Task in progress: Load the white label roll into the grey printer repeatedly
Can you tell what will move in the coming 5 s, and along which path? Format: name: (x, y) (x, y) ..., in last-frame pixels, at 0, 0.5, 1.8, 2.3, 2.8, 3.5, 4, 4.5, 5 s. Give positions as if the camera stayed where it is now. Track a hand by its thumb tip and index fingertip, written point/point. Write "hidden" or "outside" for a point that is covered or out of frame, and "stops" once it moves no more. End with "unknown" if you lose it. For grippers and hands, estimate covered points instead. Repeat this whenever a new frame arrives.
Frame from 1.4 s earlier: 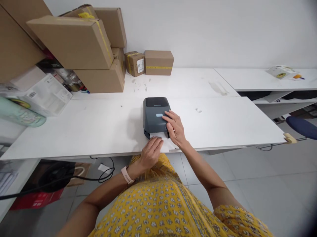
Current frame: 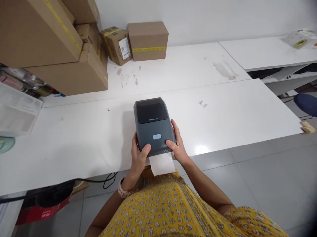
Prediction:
grey label printer with hinged lid: (154, 127) (153, 127) (152, 131) (153, 130) (154, 130) (157, 130) (153, 110) stops
large white label roll: hidden hidden hidden hidden hidden (154, 126) (154, 126) (153, 122) (193, 99)
left hand: (149, 143)/(141, 130) (147, 159)/(140, 152) (116, 139)/(120, 138) (133, 130)/(135, 121) (137, 145)/(133, 130) (120, 116)/(124, 102) (141, 129)/(136, 116) (140, 129)/(140, 120) (139, 129)/(141, 120)
right hand: (166, 140)/(172, 120) (166, 138)/(171, 121) (157, 143)/(155, 141) (163, 148)/(159, 134) (174, 145)/(173, 126) (179, 103)/(173, 75) (166, 40)/(168, 36) (152, 132)/(144, 113) (190, 111)/(183, 84)

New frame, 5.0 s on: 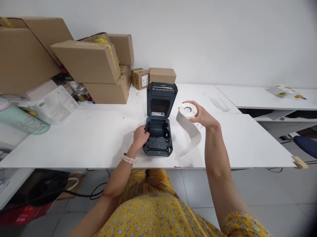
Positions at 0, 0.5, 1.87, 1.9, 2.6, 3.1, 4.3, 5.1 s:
large white label roll: (187, 113) (179, 113) stops
small white label roll: hidden (230, 136) (198, 134) (193, 135) (158, 135) (156, 136) stops
right hand: (184, 121)/(182, 104) (178, 114)/(180, 106) (202, 124)/(192, 127) (196, 124)/(186, 129) (153, 135)/(153, 135) (156, 136)/(152, 133) (156, 137)/(151, 133) (153, 145)/(154, 140)

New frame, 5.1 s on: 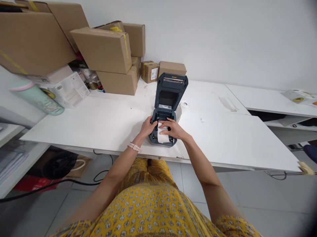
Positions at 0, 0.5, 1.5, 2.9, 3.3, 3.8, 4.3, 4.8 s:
left hand: (156, 122)/(155, 117) (160, 129)/(155, 116) (162, 143)/(164, 144) (162, 145)/(164, 144) (162, 145)/(164, 144) (163, 145)/(164, 145) (165, 144)/(163, 145) (166, 144)/(165, 145)
right hand: (159, 134)/(159, 130) (158, 135)/(159, 130) (162, 124)/(160, 124) (166, 127)/(162, 122) stops

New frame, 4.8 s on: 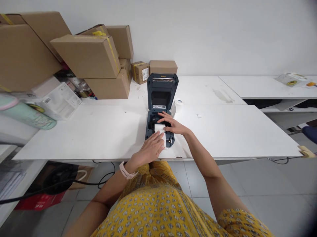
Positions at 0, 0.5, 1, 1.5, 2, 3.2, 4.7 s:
grey label printer with hinged lid: (161, 111) (161, 111) (160, 121) (160, 126) (160, 126) (160, 125) (163, 112)
left hand: (164, 147)/(162, 147) (161, 149)/(163, 150) (158, 150)/(162, 150) (150, 137)/(144, 128) (152, 132)/(149, 126) (145, 137)/(144, 129) (150, 126)/(147, 112)
right hand: (161, 129)/(158, 123) (176, 98)/(174, 93) (180, 98)/(170, 97) (169, 135)/(176, 128) (169, 136)/(178, 127) (160, 134)/(159, 133) (156, 126)/(153, 125)

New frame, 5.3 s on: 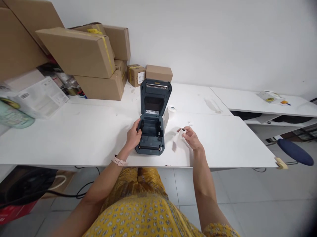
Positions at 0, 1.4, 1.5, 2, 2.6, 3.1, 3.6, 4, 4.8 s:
grey label printer with hinged lid: (153, 117) (152, 117) (152, 117) (153, 116) (153, 115) (153, 115) (151, 117) (150, 132) (150, 132)
large white label roll: (171, 112) (157, 118) (156, 118) (152, 128) (150, 128) (150, 128) (149, 129) hidden hidden
left hand: (140, 131)/(140, 119) (140, 131)/(138, 118) (140, 131)/(137, 119) (139, 130)/(136, 119) (140, 129)/(138, 119) (141, 131)/(139, 123) (147, 152)/(136, 135) (143, 152)/(135, 136) (143, 138)/(139, 130)

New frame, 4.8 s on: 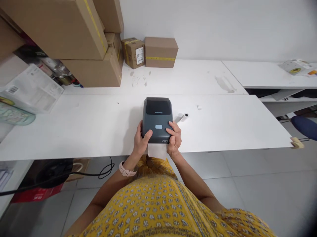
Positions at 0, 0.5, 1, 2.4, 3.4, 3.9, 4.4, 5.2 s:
grey label printer with hinged lid: (158, 120) (158, 121) (158, 121) (159, 120) (159, 103) stops
large white label roll: hidden hidden hidden hidden (156, 116) (158, 119) (188, 95) (178, 103)
left hand: (151, 128)/(144, 118) (158, 153)/(156, 157) (149, 147)/(148, 151) (145, 136)/(140, 122) (148, 120)/(143, 108) (146, 121)/(141, 105) (146, 121)/(144, 106) (146, 121)/(144, 106)
right hand: (173, 136)/(164, 127) (176, 133)/(164, 129) (169, 132)/(163, 131) (174, 134)/(174, 119) (155, 120)/(151, 106) (162, 125)/(150, 104) (181, 96)/(186, 86) (186, 122)/(187, 116)

